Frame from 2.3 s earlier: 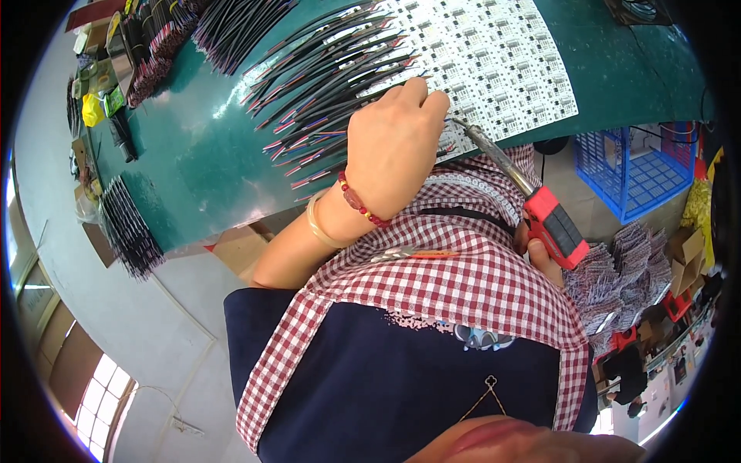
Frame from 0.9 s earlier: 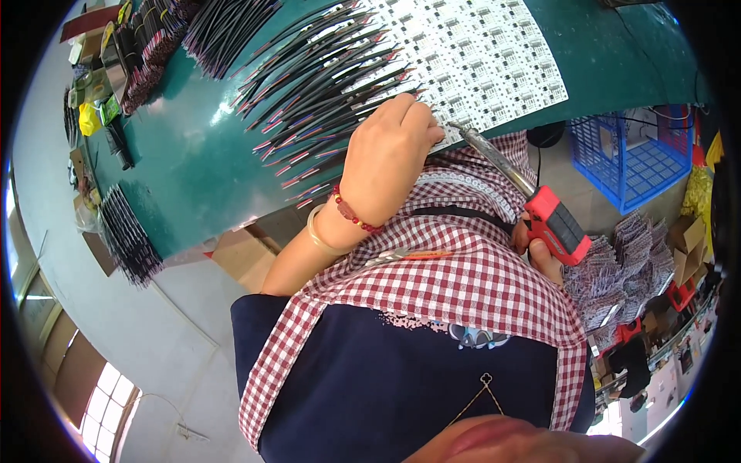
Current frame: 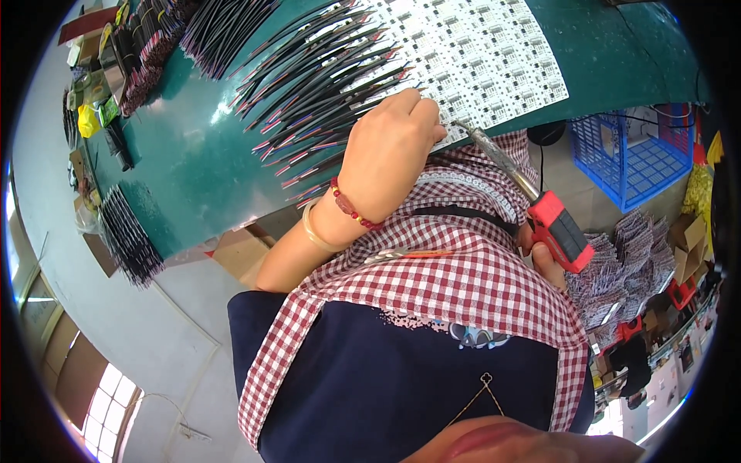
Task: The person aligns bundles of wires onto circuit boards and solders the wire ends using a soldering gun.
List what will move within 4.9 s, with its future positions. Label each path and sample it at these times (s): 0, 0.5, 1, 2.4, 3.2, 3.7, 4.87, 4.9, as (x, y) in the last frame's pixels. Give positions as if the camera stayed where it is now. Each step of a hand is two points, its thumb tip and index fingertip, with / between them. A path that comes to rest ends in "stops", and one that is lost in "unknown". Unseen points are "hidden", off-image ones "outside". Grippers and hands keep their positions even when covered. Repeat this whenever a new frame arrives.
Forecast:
red soldering gun: (553, 221) (544, 222) (557, 229) (587, 91) (555, 74) (568, 100) (557, 101) (559, 99)
left hand: (437, 130)/(427, 128) (433, 129)/(426, 128) (434, 126)/(427, 128) outside outside outside (273, 8)/(275, 9) outside
right hand: (531, 248)/(527, 240) (519, 246)/(520, 240) (528, 249)/(525, 243) (580, 115)/(558, 84) (547, 92)/(530, 60) (553, 111)/(544, 77) (546, 124)/(526, 99) (548, 123)/(527, 98)

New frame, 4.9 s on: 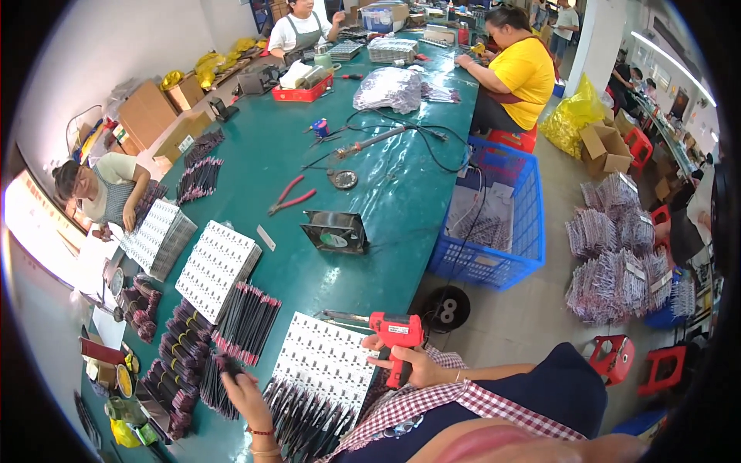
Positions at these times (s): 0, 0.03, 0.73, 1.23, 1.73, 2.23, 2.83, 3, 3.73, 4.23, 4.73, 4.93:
red soldering gun: (393, 331) (393, 329) (389, 322) (401, 322) (403, 317) (404, 301) (350, 329) (346, 325) (348, 333) (351, 328) (354, 333) (353, 333)
small bunch of black wires with red tips: (228, 367) (220, 368) (233, 322) (227, 118) (276, 321) (262, 345) (279, 359) (276, 357) (280, 355) stops
left hand: (247, 374)/(248, 374) (234, 369)/(237, 368) (236, 315)/(256, 324) (234, 132)/(231, 136) (282, 321)/(280, 327) (272, 353)/(270, 357) (286, 365)/(283, 371) (285, 362)/(281, 371) (287, 362)/(282, 370) stops
right hand: (396, 347)/(381, 346) (396, 346)/(381, 345) (385, 341)/(371, 325) (398, 340)/(382, 339) (402, 332)/(387, 333) (408, 314)/(389, 315) (359, 347)/(355, 344) (355, 348)/(351, 344) (358, 353)/(366, 360) (361, 351)/(356, 345) (364, 353)/(370, 356) (364, 357)/(365, 356)

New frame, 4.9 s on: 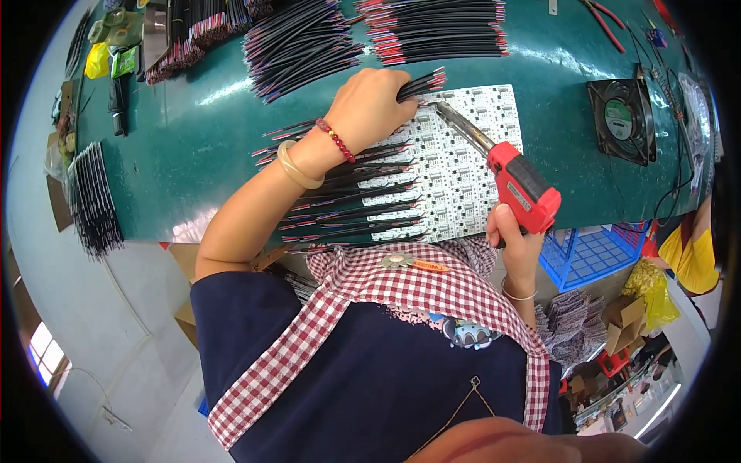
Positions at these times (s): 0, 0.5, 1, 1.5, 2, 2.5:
red soldering gun: (516, 178) (525, 184) (524, 189) (517, 188) (522, 188) (546, 197)
small bunch of black wires with red tips: (418, 87) (421, 88) (422, 91) (422, 90) (423, 90) (340, 62)
left hand: (410, 102)/(400, 97) (412, 104)/(407, 92) (416, 101)/(410, 89) (415, 106)/(411, 90) (418, 104)/(411, 91) (362, 78)/(354, 70)
right hand: (496, 208)/(493, 203) (507, 209)/(501, 198) (504, 213)/(496, 204) (498, 213)/(491, 231) (505, 213)/(500, 195) (529, 219)/(517, 201)

